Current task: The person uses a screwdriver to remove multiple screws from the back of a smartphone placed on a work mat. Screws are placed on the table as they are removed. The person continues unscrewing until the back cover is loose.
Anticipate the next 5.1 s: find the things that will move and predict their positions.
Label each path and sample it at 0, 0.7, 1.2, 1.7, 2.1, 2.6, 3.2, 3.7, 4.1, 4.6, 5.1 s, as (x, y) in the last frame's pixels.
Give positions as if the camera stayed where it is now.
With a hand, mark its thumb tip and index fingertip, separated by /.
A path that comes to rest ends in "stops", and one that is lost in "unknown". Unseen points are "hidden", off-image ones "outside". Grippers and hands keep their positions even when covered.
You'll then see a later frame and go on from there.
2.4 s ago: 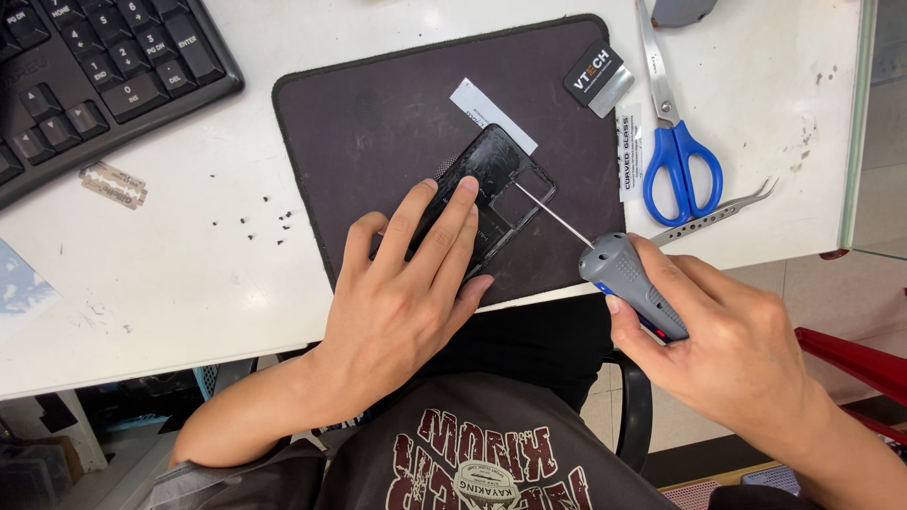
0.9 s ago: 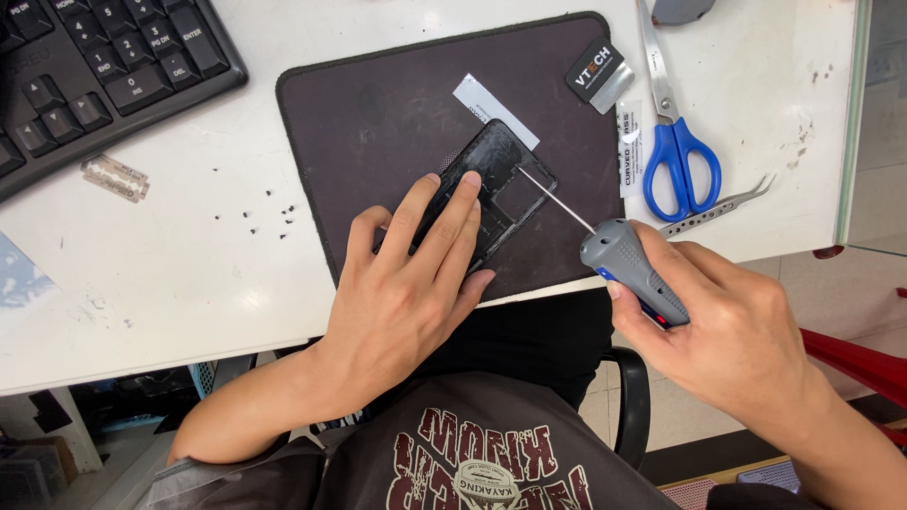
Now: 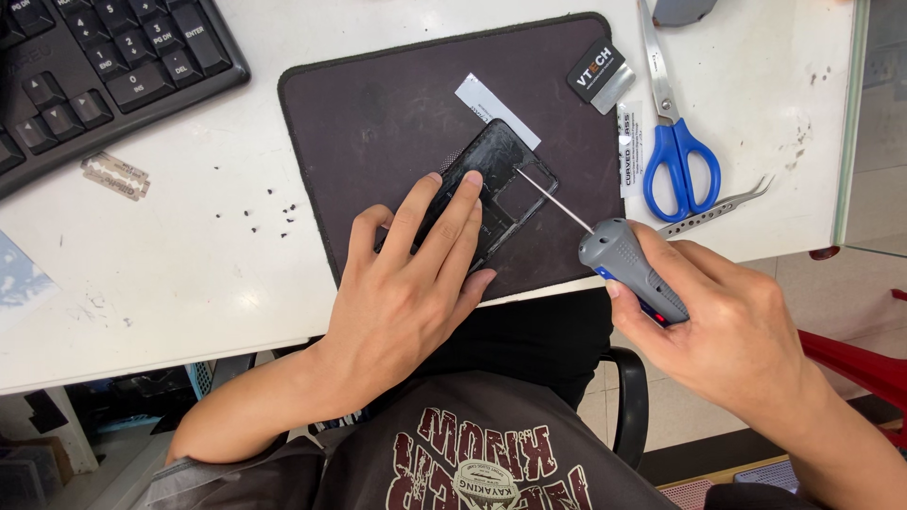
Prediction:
grey electric screwdriver: (628, 266) (629, 266) (627, 265) (653, 299) (578, 338) (593, 338) (623, 314) (652, 289) (635, 271) (626, 276) (629, 276)
left hand: (486, 272)/(468, 209) (486, 270)/(468, 209) (485, 270)/(467, 206) (489, 273)/(470, 203) (493, 286)/(500, 269) (154, 247)/(201, 260) (240, 230)/(232, 199) (432, 307)/(417, 237) (509, 323)/(478, 205) (507, 319)/(483, 202) (502, 309)/(485, 203)
right hand: (613, 290)/(632, 228) (613, 287)/(631, 226) (612, 284)/(626, 222) (641, 315)/(651, 257) (579, 357)/(571, 307) (593, 361)/(580, 312) (622, 330)/(619, 285) (639, 301)/(656, 253) (622, 290)/(640, 229) (611, 297)/(630, 237) (612, 297)/(629, 235)

